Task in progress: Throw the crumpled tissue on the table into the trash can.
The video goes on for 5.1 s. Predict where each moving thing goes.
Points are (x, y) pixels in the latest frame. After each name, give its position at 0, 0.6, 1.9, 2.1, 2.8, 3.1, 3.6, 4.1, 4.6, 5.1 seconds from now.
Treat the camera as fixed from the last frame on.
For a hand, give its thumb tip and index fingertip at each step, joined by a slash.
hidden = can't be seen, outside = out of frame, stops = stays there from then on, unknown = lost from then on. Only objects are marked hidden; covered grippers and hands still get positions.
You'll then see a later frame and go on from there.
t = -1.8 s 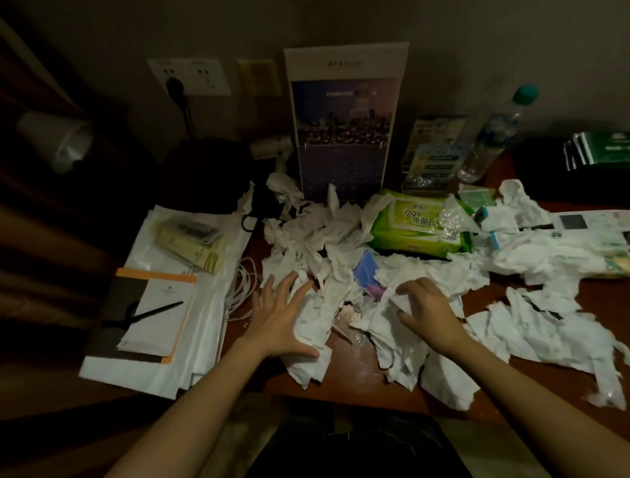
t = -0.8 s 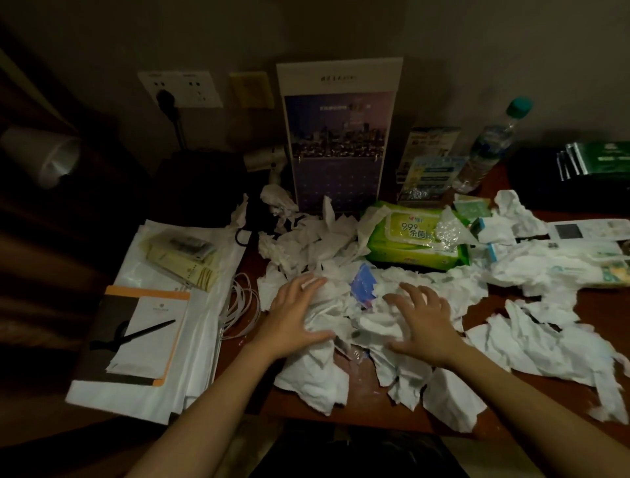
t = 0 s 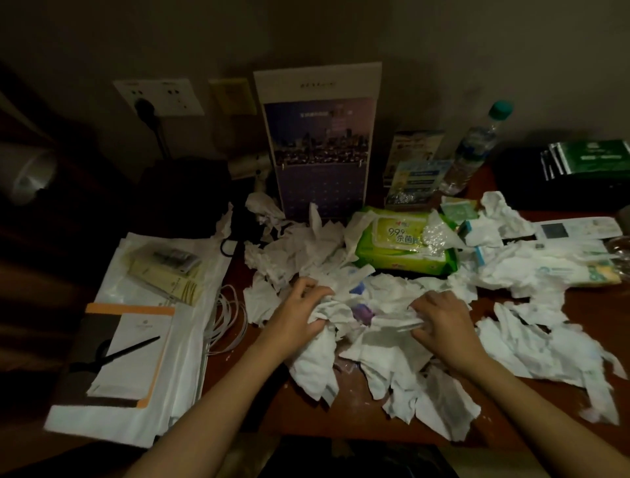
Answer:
crumpled white tissue bunch: (320, 340) (333, 326) (332, 284) (343, 276) (436, 298) (568, 354) outside outside outside outside
crumpled white tissue sheets: (389, 340) (396, 329) (400, 281) (422, 282) (531, 352) outside outside outside outside outside
left hand: (325, 316)/(330, 291) (340, 310)/(342, 281) (332, 268)/(336, 245) (340, 263)/(345, 238) (434, 277)/(447, 248) (565, 327)/(593, 288) outside outside outside outside
right hand: (417, 337)/(415, 321) (427, 318)/(419, 300) (421, 266)/(420, 248) (444, 263)/(445, 252) (586, 347)/(595, 318) outside outside outside outside outside

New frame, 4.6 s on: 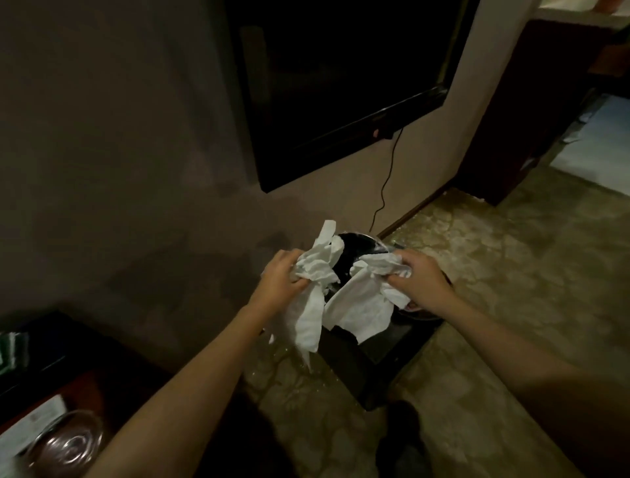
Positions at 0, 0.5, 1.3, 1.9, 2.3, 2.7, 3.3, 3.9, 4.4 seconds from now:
crumpled white tissue bunch: (310, 286) (338, 259) (320, 271) (345, 236) (351, 263) (350, 269) (361, 263) (361, 263) hidden
crumpled white tissue sheets: (364, 296) (375, 250) (352, 264) (362, 251) hidden hidden hidden hidden hidden
left hand: (311, 277)/(310, 260) (330, 258)/(320, 246) (313, 271)/(303, 265) (337, 237)/(328, 226) (346, 265)/(340, 262) (349, 273)/(337, 261) (321, 270)/(307, 255) outside/(196, 464) unknown
right hand: (384, 277)/(388, 271) (382, 234)/(383, 231) (347, 278)/(343, 276) (364, 244)/(354, 234) (371, 251)/(363, 241) (363, 258)/(354, 247) (359, 246)/(346, 234) (286, 388)/(258, 372) outside

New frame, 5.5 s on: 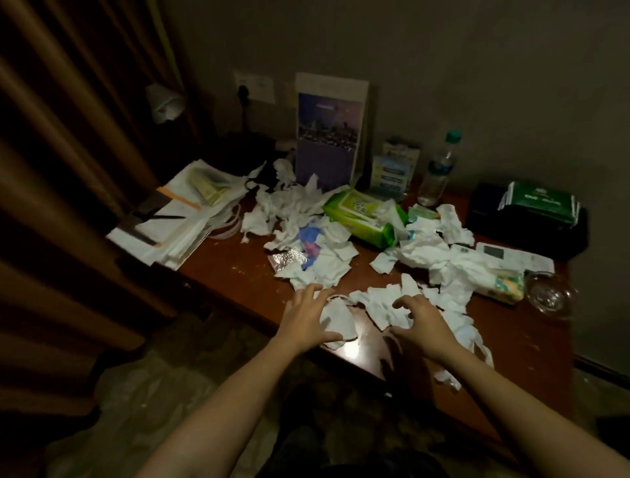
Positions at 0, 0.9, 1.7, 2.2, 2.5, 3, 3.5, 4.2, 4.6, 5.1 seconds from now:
torn white tissue wad: (394, 306) (393, 316) (382, 322) (397, 317) (397, 319) (376, 315) (369, 319) (396, 313) (400, 321) (396, 319)
blue and clear plastic wrapper: (300, 251) (300, 251) (300, 251) (300, 251) (300, 251) (300, 251) (312, 262) (317, 248) stops
left hand: (343, 334)/(333, 287) (334, 311)/(336, 271) (346, 293)/(348, 262) (360, 314)/(365, 263) (364, 322)/(370, 271) (343, 307)/(341, 259) (342, 298)/(346, 277) (368, 305)/(378, 265) (367, 317)/(384, 283) (360, 305)/(366, 282)
right hand: (388, 327)/(392, 305) (384, 316)/(388, 300) (411, 310)/(411, 293) (434, 323)/(439, 308) (431, 332)/(439, 314) (400, 312)/(405, 289) (398, 319)/(394, 299) (427, 317)/(434, 290) (434, 350)/(433, 304) (433, 331)/(431, 308)

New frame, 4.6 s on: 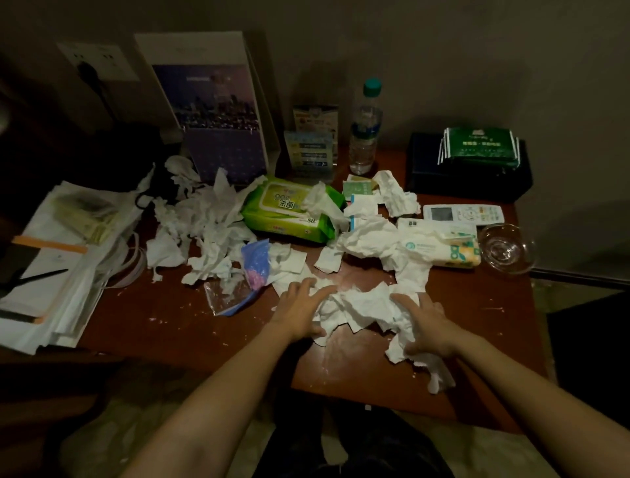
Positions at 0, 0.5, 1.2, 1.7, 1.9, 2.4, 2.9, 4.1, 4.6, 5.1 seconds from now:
torn white tissue wad: (362, 309) (358, 310) (362, 249) (443, 280) (534, 318) outside outside outside outside outside
left hand: (325, 330)/(334, 284) (313, 322)/(314, 290) (316, 261)/(314, 227) (409, 283)/(419, 242) (490, 315)/(508, 270) outside outside outside outside outside
right hand: (404, 349)/(391, 294) (398, 329)/(391, 302) (401, 285)/(396, 252) (492, 341)/(501, 299) (598, 395)/(613, 349) outside outside outside outside outside

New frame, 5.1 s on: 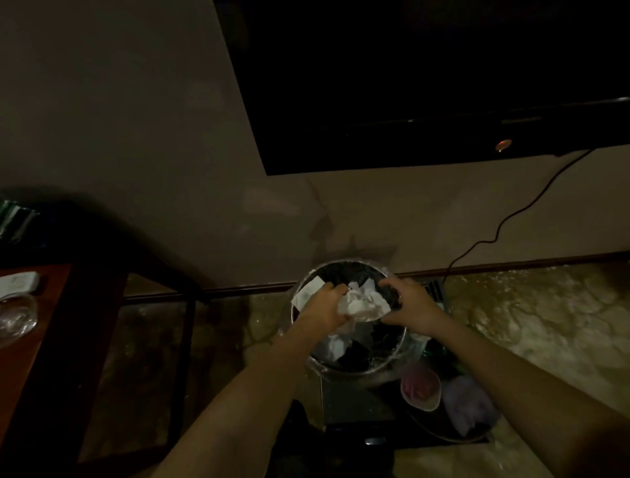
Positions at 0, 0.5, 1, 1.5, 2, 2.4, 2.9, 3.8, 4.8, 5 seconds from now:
torn white tissue wad: (362, 302) (358, 317) (347, 320) (347, 320) hidden hidden hidden hidden hidden hidden
left hand: (349, 315)/(345, 286) (348, 329)/(346, 292) (289, 333)/(279, 294) (68, 455)/(54, 396) outside outside outside outside outside outside
right hand: (379, 319)/(379, 285) (383, 326)/(375, 292) (342, 326)/(330, 284) (175, 410)/(160, 358) outside outside outside outside outside outside

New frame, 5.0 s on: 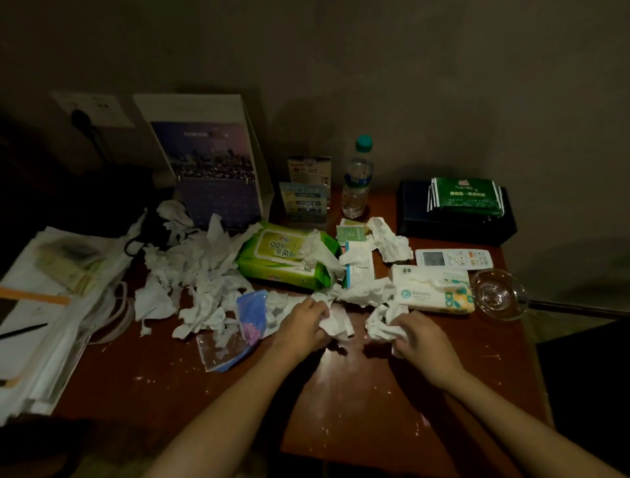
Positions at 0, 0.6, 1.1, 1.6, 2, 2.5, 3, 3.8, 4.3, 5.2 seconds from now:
blue and clear plastic wrapper: (237, 331) (237, 331) (237, 331) (237, 331) (237, 331) (237, 331) (237, 331) (225, 349) (230, 360) (228, 373)
white tissue piece: (336, 320) (332, 328) (335, 328) (330, 336) (326, 334) (328, 348) (262, 308) (213, 310) (217, 314) (224, 305)
crumpled white tissue wad: (376, 298) (358, 310) (367, 322) (358, 333) (356, 333) (360, 343) (315, 316) (243, 308) (239, 325) (237, 324)
left hand: (323, 330)/(325, 314) (326, 346)/(322, 293) (329, 347)/(331, 296) (319, 346)/(324, 311) (317, 357)/(326, 309) (312, 345)/(320, 329) (236, 320)/(243, 299) (207, 329)/(206, 274) (207, 328)/(213, 290) (210, 314)/(222, 285)
right hand: (393, 337)/(388, 322) (368, 314)/(361, 292) (379, 334)/(376, 307) (372, 347)/(368, 320) (373, 350)/(349, 316) (360, 351)/(358, 337) (325, 328)/(320, 311) (238, 330)/(250, 292) (251, 344)/(255, 312) (243, 343)/(258, 315)

